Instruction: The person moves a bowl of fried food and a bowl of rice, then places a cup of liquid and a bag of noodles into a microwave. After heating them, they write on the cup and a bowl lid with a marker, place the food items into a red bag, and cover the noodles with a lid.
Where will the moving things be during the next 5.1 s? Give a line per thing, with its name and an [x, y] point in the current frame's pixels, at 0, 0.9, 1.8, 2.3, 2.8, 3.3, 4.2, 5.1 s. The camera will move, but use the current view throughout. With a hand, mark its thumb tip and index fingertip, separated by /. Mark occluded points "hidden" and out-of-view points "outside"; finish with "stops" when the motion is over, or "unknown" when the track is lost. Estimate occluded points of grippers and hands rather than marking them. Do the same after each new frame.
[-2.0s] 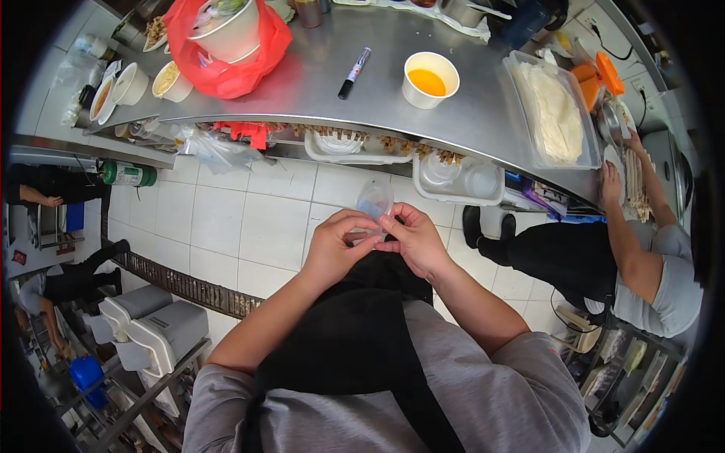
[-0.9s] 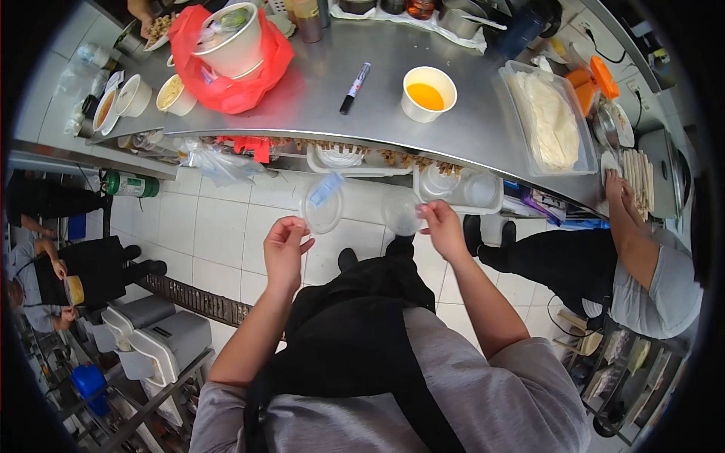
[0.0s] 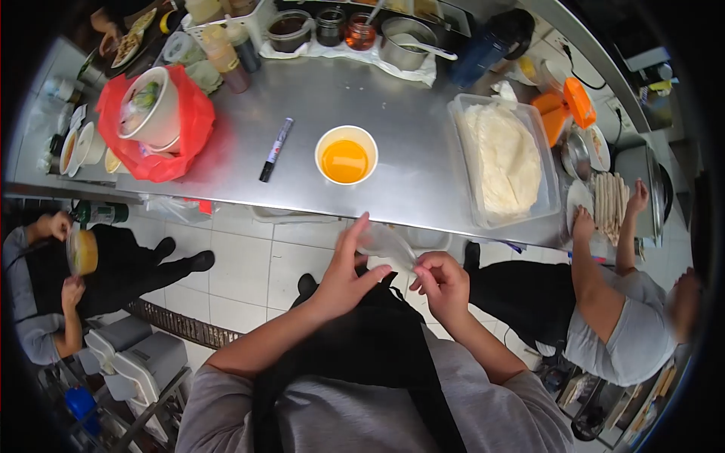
clear plastic lid: [385, 246] [196, 371] [205, 442] outside [219, 429] [351, 160] [340, 146] [108, 225]
paper cup of orange liquid: [346, 156] [346, 156] [346, 156] [346, 156] [346, 156] [346, 156] [343, 150] [117, 225]
left hand: [384, 262]/[373, 222] [227, 354]/[160, 344] [199, 423]/[192, 440] [206, 441]/outside [213, 418]/[206, 437] [290, 172]/[291, 148] [313, 128]/[325, 120] [96, 218]/[108, 205]
right hand: [417, 266]/[421, 264] [229, 387]/[221, 377] [220, 436]/[225, 449] outside [254, 429]/[238, 398] [379, 139]/[372, 132] [353, 119]/[340, 118] [128, 175]/[129, 159]

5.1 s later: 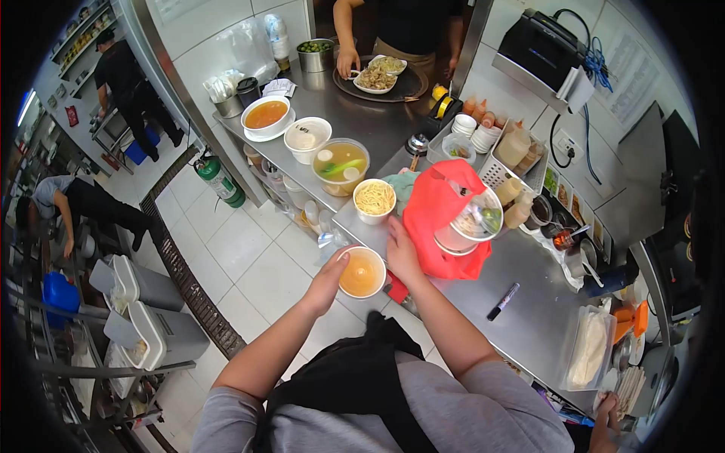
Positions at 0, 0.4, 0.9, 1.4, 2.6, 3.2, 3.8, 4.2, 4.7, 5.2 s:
clear plastic lid: [361, 272] [380, 245] [411, 235] [416, 227] stops
paper cup of orange liquid: [361, 274] [380, 248] [411, 237] [415, 227] stops
marker pen with black cap: [503, 301] [503, 301] [503, 301] hidden hidden hidden hidden [509, 307] [435, 266] [437, 221]
red bag with food containers: [449, 222] [456, 224] [476, 226] stops
left hand: [346, 251]/[359, 247] [373, 223]/[384, 225] [404, 215]/[405, 216] [413, 124]/[417, 117] [391, 140]/[397, 135] [408, 211]/[427, 221] [396, 223]/[433, 208] [419, 258]/[445, 220] [399, 244]/[397, 234] [394, 237]/[396, 223]
right hand: [389, 235]/[391, 219] [406, 219]/[418, 209] [439, 230]/[445, 223] [390, 223]/[413, 198] [463, 125]/[477, 130] [424, 242]/[437, 255] [502, 309]/[506, 311] [509, 299]/[498, 304] [440, 257]/[434, 253] [425, 204]/[425, 214]

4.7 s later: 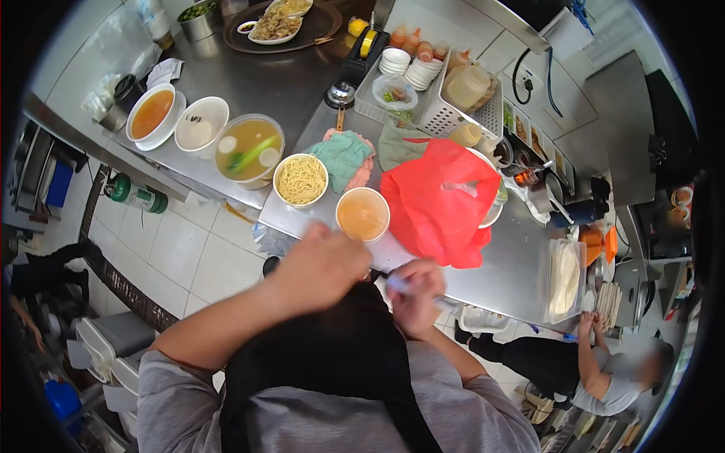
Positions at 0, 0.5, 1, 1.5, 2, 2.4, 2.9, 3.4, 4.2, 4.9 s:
marker pen with black cap: [408, 288] [391, 206] [386, 205] [397, 208] [393, 207] [396, 208] [400, 210] [408, 211] [413, 211] [400, 246]
left hand: [353, 263]/[347, 250] [339, 234]/[338, 217] [331, 227]/[335, 222] [333, 225]/[336, 218] [332, 224]/[336, 218] [331, 224]/[337, 216] [332, 225]/[337, 217] [330, 225]/[337, 216] [330, 225]/[338, 216] [373, 253]/[370, 235]
right hand: [410, 271]/[401, 267] [370, 185]/[372, 197] [359, 191]/[368, 203] [368, 191]/[377, 205] [365, 192]/[374, 205] unknown

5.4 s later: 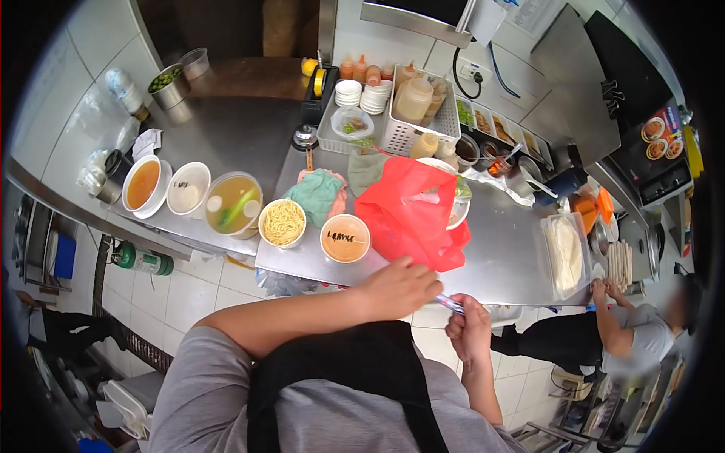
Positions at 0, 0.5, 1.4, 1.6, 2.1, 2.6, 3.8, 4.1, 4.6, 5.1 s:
marker pen with black cap: [449, 302] [480, 248] stops
red bag with food containers: [413, 213] [413, 213] [413, 213] [413, 213] [415, 191] [462, 211] [473, 230] [465, 236] [445, 235] [431, 238]
white lidded bowl of rice: [189, 189] [189, 189] [176, 142] [245, 185] [409, 251] [434, 262] [496, 290] [495, 286] [545, 245] [466, 185]
left hand: [421, 295]/[426, 282] [280, 251]/[271, 234] [153, 148]/[159, 149] [224, 153]/[225, 160] [396, 219]/[388, 222] [428, 245]/[421, 240] [451, 221]/[448, 215] [436, 244]/[438, 247] [421, 234]/[428, 209] [393, 195]/[389, 180]
right hand: [472, 292]/[459, 295] [480, 266]/[489, 253] [343, 256]/[343, 249] [426, 265]/[429, 259] [442, 215]/[439, 217] [485, 227]/[480, 227] [516, 291]/[508, 289] [515, 285]/[516, 287] [572, 224]/[570, 224] [476, 155]/[480, 154]

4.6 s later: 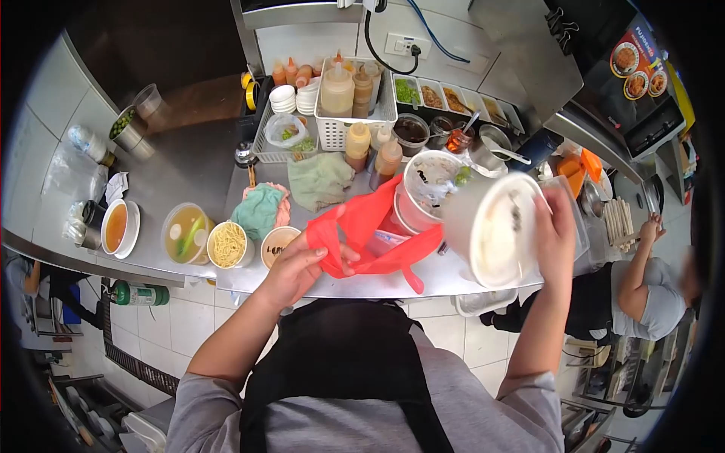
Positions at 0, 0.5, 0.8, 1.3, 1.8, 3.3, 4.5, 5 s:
red bag with food containers: [374, 234] [368, 239] [369, 239] [401, 253] [385, 264] [362, 228] [388, 204] [388, 191]
white lidded bowl of rice: [498, 230] [368, 175] [361, 167] [352, 171] [371, 225] [342, 188] stops
left hand: [323, 244]/[342, 211] [301, 204]/[300, 188] [326, 223]/[330, 203] [381, 270]/[374, 261] [332, 269]/[346, 257] [342, 185]/[343, 150] [333, 90]/[364, 80] [327, 92]/[351, 86]
right hand: [534, 197]/[532, 197] [395, 137]/[401, 135] [383, 125]/[389, 123] [379, 122]/[382, 123] [358, 186]/[360, 185] [410, 270]/[404, 257] [494, 151]/[491, 125] [487, 152]/[488, 129]

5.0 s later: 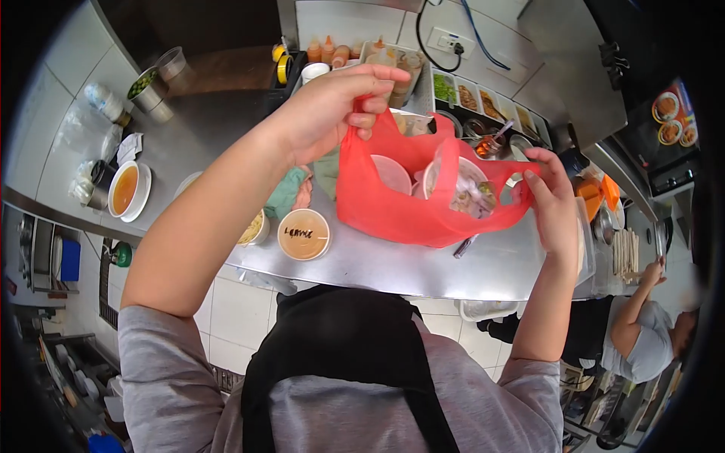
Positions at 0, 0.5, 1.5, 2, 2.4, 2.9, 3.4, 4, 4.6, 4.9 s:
clear plastic lid: [304, 233] [297, 242] [360, 182] hidden hidden hidden hidden hidden hidden hidden
paper cup of orange liquid: [304, 234] [297, 243] [360, 184] hidden hidden hidden hidden hidden hidden hidden
red bag with food containers: [421, 190] [419, 188] [405, 202] [417, 228] [449, 203] [234, 75] [190, 77] [181, 68] stops
left hand: [385, 80]/[407, 77] [391, 74]/[400, 96] [323, 180]/[346, 142] [431, 157]/[465, 122] [163, 248]/[154, 220] [213, 388]/[214, 389] [169, 376]/[168, 375] [147, 326]/[145, 322] [142, 257]/[148, 256] [169, 268]/[179, 261]
right hand: [528, 170]/[532, 147] [316, 267]/[280, 225] [476, 216]/[483, 175] [435, 191]/[424, 147] [492, 179]/[497, 159] unknown

